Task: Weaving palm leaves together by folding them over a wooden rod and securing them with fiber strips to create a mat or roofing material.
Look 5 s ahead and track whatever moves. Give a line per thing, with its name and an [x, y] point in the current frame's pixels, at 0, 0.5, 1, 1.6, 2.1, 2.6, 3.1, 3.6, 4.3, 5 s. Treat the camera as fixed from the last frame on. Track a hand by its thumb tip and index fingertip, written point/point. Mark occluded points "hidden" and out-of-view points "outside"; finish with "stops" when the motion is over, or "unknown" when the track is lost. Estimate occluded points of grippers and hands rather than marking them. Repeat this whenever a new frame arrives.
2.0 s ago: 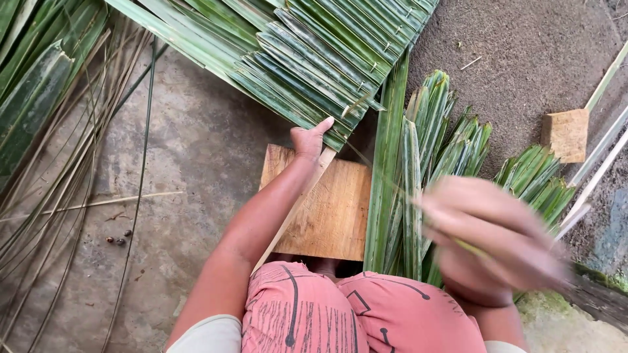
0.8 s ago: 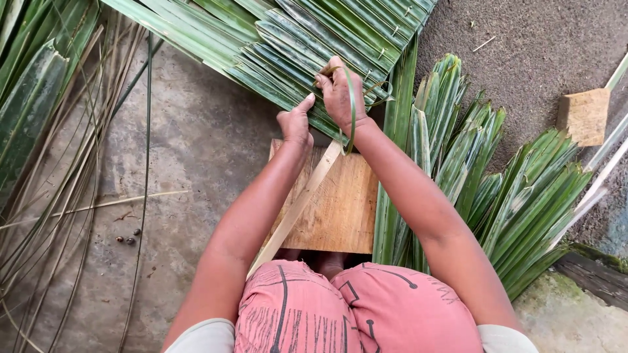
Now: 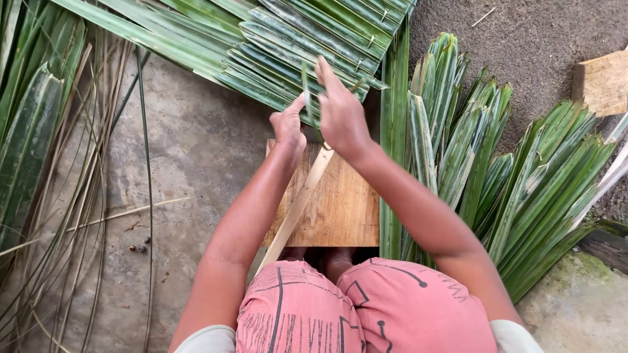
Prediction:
thin fiber stitching strip: [308, 98] [306, 88] [284, 113] [285, 143] [283, 151] [337, 65] stops
stitched palm leaf panel on a wooden rod: [299, 47] [297, 50] [301, 50] [301, 57] [303, 59] [305, 57] [302, 57] [306, 57] [302, 59] [330, 41]
left hand: [307, 94]/[296, 102] [328, 98]/[313, 103] [326, 97]/[314, 101] [328, 95]/[310, 92] [331, 98]/[313, 97] [289, 100]/[279, 112] [293, 105]/[288, 114] [298, 104]/[292, 108] [280, 84]/[270, 92] [299, 113]/[296, 118]
right hand: [324, 94]/[320, 63] [328, 124]/[328, 124] [321, 154]/[317, 134] [297, 168]/[315, 192] [295, 172]/[311, 195] [358, 131]/[358, 125] [344, 118]/[340, 125] [337, 116]/[337, 120] [334, 117]/[334, 113] [347, 126]/[354, 118]

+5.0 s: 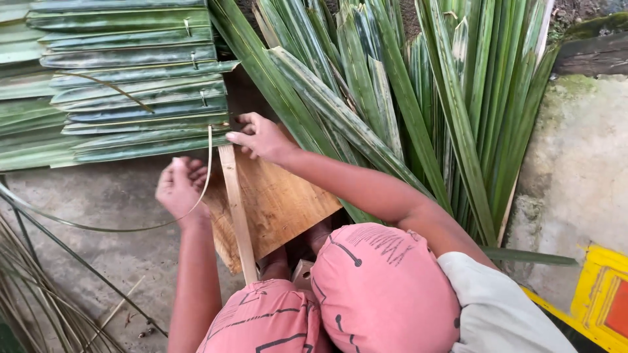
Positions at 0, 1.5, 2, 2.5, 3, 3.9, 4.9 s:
green palm leaf with whitish streaks: [348, 123] [311, 181] [281, 121] [285, 118] [291, 117] stops
left hand: [181, 157]/[184, 161] [257, 229]/[249, 197] [157, 135]/[157, 142] [163, 128]/[164, 135] [167, 126]/[167, 134] [206, 123]/[201, 128] [207, 124]/[199, 127]
right hand: [231, 137]/[237, 122] [323, 186]/[316, 178] [237, 137]/[235, 122] [239, 134]/[234, 120] [240, 131]/[232, 115] [240, 128]/[231, 111] [239, 127]/[232, 119]

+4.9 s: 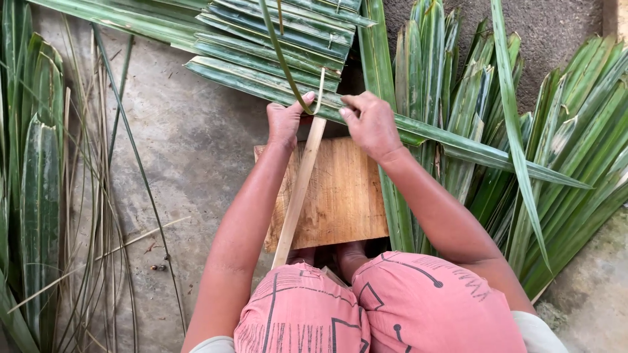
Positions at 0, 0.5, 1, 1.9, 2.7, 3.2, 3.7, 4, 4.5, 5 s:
green palm leaf with whitish streaks: [388, 123] [393, 123] [390, 120] [377, 123] [226, 73] [221, 75] [218, 81] [220, 80] [221, 79] [221, 66]
left hand: [315, 96]/[305, 95] [317, 96]/[304, 93] [312, 96]/[299, 94] [302, 96]/[319, 125] [196, 72]/[191, 79] [302, 79]/[290, 95] [290, 89]/[288, 99] [290, 86]/[288, 94] [296, 86]/[291, 93] [298, 78]/[294, 91]
right hand: [342, 111]/[340, 101] [345, 119]/[348, 106] [337, 108]/[341, 105] [316, 95]/[319, 97] [317, 96]/[318, 98] [317, 93]/[320, 95] [317, 109]/[318, 115] [322, 105]/[318, 110] [331, 88]/[324, 98] [328, 90]/[322, 99]

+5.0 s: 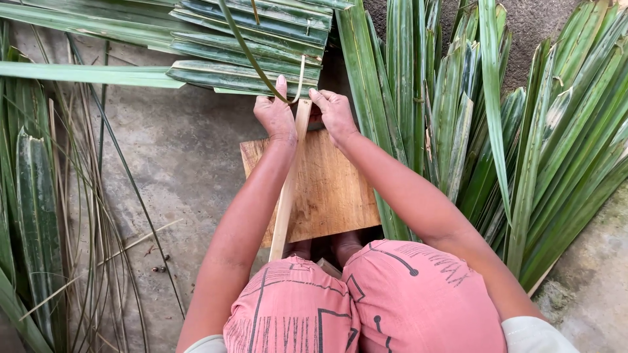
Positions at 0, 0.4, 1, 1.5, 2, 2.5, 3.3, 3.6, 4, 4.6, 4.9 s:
green palm leaf with whitish streaks: [201, 76] [201, 75] [202, 74] [201, 68] [200, 72] [202, 72] [201, 70] [203, 65] [200, 62] [207, 58] [207, 58]
broad bright green palm leaf: [370, 103] [370, 103] [370, 103] [370, 103] [370, 103] [370, 103] [370, 103] [370, 103] [370, 103] [370, 103] [416, 116]
left hand: [281, 79]/[279, 93] [286, 78]/[282, 92] [284, 81]/[282, 90] [285, 72]/[283, 84] [283, 74]/[279, 89] [283, 76]/[281, 91] [281, 75]/[277, 87] [283, 77]/[281, 84] [286, 69]/[284, 83] [264, 114]/[259, 108] [289, 121]/[289, 113]
right hand: [313, 88]/[308, 98] [311, 85]/[307, 99] [315, 67]/[314, 70] [309, 62]/[309, 73] [309, 60]/[310, 73] [308, 68]/[307, 68] [308, 59]/[310, 73] [309, 59]/[313, 75] [311, 61]/[318, 67] [414, 131]/[422, 126] [377, 147]/[408, 111]

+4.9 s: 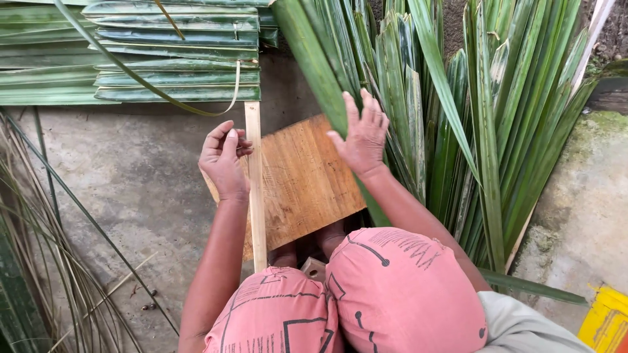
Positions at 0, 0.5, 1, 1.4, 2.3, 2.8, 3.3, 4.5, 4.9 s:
dull green tapered palm leaf: hidden hidden [390, 147] [405, 145] [312, 117] [310, 114] stops
broad bright green palm leaf: [334, 98] [410, 124] [433, 101] [433, 101] hidden hidden hidden hidden hidden
left hand: [231, 132]/[228, 124] [236, 134]/[235, 127] [234, 136]/[233, 129] [236, 137]/[234, 128] [177, 106]/[177, 119] [173, 102]/[171, 118] [211, 108]/[208, 118] [236, 106]/[231, 113] [237, 105]/[231, 112]
right hand: [331, 136]/[349, 93] [408, 182]/[427, 151] [401, 174]/[420, 159] [417, 180]/[425, 165] [262, 121]/[266, 112] [262, 117]/[267, 107] stops

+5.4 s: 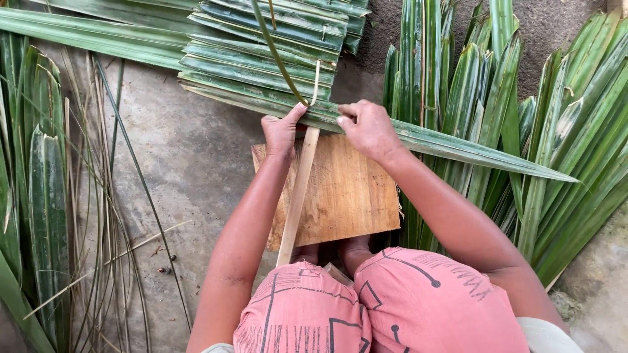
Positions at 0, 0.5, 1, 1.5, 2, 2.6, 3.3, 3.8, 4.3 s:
dull green tapered palm leaf: [378, 127] [375, 130] [370, 108] [357, 113] [204, 94] [205, 104] [206, 99] stops
left hand: [308, 103]/[298, 106] [303, 103]/[294, 107] [298, 95]/[289, 103] [256, 104]/[288, 107] [168, 106]/[186, 113] [285, 100]/[272, 104] [282, 95]/[271, 96] [281, 96]/[272, 95] [278, 95]/[272, 100]
right hand: [340, 122]/[338, 113] [327, 119]/[331, 114] [306, 98]/[312, 103] [307, 103]/[311, 108] [309, 107]/[312, 112] [312, 106]/[313, 110] [314, 123]/[318, 109] [311, 110]/[304, 94] [316, 119]/[315, 115]

